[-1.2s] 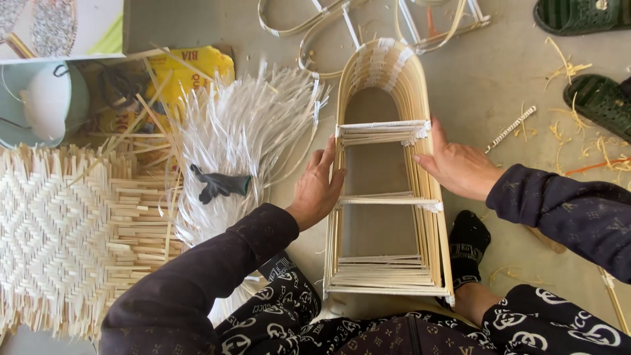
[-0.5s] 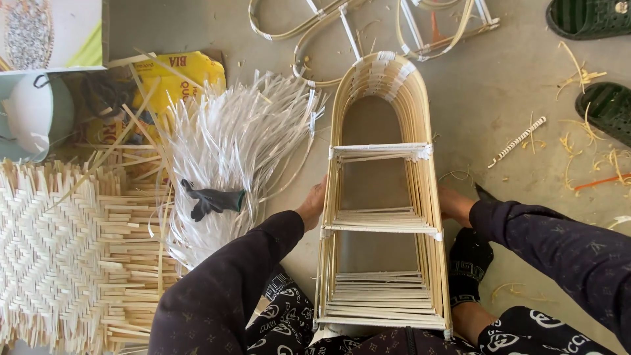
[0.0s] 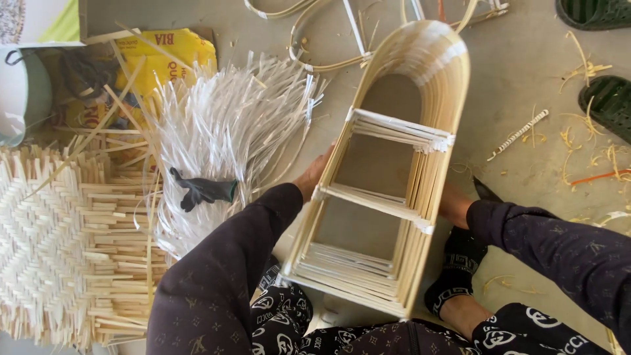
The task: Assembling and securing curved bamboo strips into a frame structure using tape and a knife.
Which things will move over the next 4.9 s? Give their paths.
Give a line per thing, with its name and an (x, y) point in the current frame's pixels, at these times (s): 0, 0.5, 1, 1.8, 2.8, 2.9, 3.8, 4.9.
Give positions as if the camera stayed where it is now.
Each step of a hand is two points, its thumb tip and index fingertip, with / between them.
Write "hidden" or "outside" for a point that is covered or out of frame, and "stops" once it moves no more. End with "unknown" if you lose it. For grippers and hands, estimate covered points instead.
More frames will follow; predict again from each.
stack of arched bamboo frames: (380, 176) (382, 180) (378, 183) (379, 190) (367, 181) (368, 181) (373, 182) (186, 162)
left hand: (331, 143)/(341, 171) (298, 121)/(305, 130) (270, 238)/(270, 232) (263, 196)/(270, 195) (233, 159)/(266, 171) (234, 159)/(267, 170) (242, 166)/(261, 165) (10, 231)/(68, 204)
right hand: (418, 180)/(413, 185) (446, 182)/(438, 182) (519, 75)/(522, 68) (524, 202)/(524, 187) (546, 165)/(507, 175) (548, 164)/(508, 173) (551, 164)/(515, 166) (347, 71)/(326, 82)

